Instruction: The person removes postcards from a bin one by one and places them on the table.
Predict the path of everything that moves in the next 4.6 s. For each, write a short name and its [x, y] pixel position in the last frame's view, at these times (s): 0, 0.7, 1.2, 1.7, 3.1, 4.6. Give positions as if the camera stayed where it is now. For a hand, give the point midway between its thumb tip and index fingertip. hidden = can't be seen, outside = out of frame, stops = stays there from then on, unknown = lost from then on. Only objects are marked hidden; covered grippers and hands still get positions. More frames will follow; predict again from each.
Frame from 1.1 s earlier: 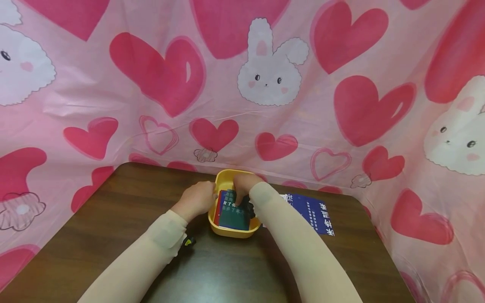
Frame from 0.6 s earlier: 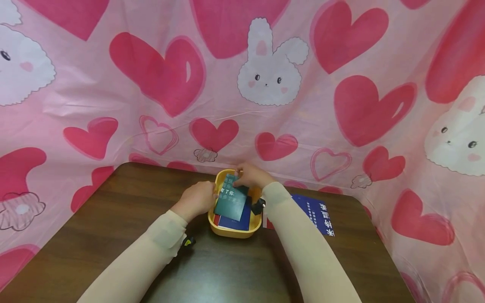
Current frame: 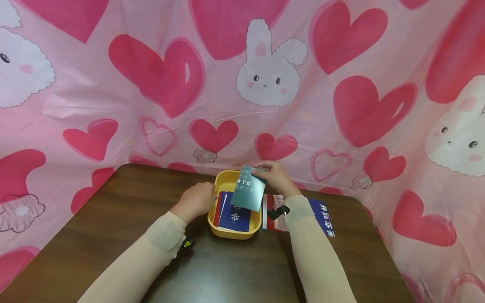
dark green postcard: [249, 189] [278, 189] [312, 191] [328, 208] [317, 213] [328, 220]
right hand: [252, 170] [278, 169] [310, 170] [325, 189] [319, 203] [260, 175]

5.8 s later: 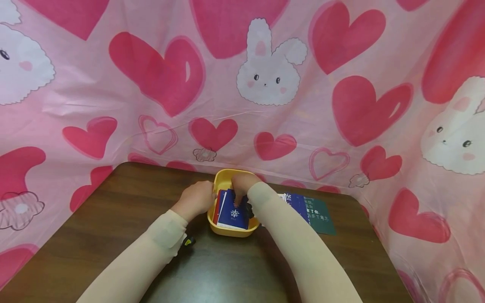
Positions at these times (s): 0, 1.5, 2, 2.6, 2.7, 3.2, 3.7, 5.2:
blue postcard with two large characters: [234, 210] [268, 186] [292, 185] [323, 196] [324, 198] [326, 207] [324, 211] [326, 212]
right hand: [233, 200] [265, 167] [286, 166] [317, 176] [319, 178] [323, 190] [322, 198] [306, 180]

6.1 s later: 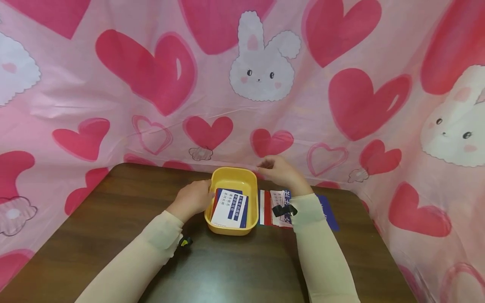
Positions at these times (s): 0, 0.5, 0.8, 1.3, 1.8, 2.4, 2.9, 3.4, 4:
white postcard with blue stripes: [230, 209] [230, 209] [230, 209] [229, 209] [230, 206] [231, 194] [255, 181] [291, 180] [319, 198]
right hand: [255, 170] [229, 182] [228, 190] [229, 194] [230, 194] [234, 176] [258, 162] [292, 160] [321, 180]

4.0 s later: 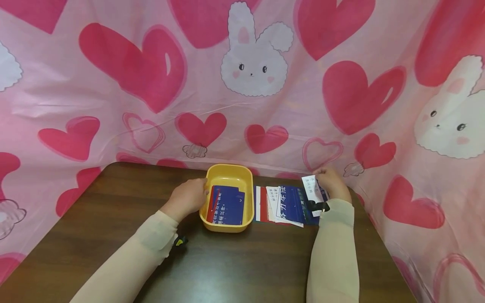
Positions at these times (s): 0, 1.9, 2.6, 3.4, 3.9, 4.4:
white postcard with blue stripes: [314, 194] [313, 199] [314, 209] stops
right hand: [316, 175] [320, 183] [291, 170] [257, 167] [227, 177] [222, 192]

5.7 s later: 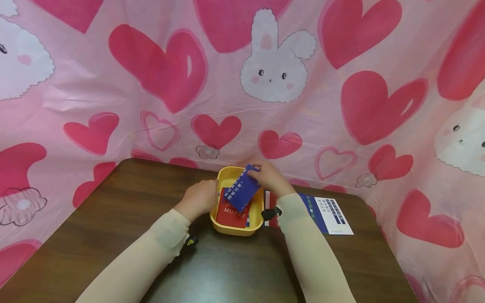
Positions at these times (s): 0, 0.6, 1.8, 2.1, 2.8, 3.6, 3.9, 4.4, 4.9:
blue postcard with lines of white text: [243, 189] [274, 182] [332, 206] [333, 209] [329, 210] [342, 222] stops
right hand: [248, 170] [278, 164] [331, 189] [338, 193] [329, 194] [295, 171] [274, 169] [235, 190] [237, 198]

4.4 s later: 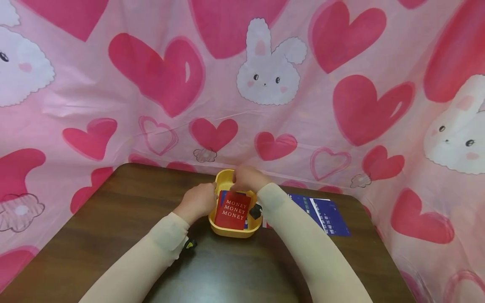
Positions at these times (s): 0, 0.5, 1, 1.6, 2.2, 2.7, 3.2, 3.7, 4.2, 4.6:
red MONEY postcard: [233, 210] [233, 210] [233, 209] [238, 198] [267, 189] [299, 189] [332, 197] [327, 203] [322, 208] [321, 208]
right hand: [232, 190] [234, 199] [235, 199] [234, 181] [262, 167] [297, 169] [333, 182] unknown

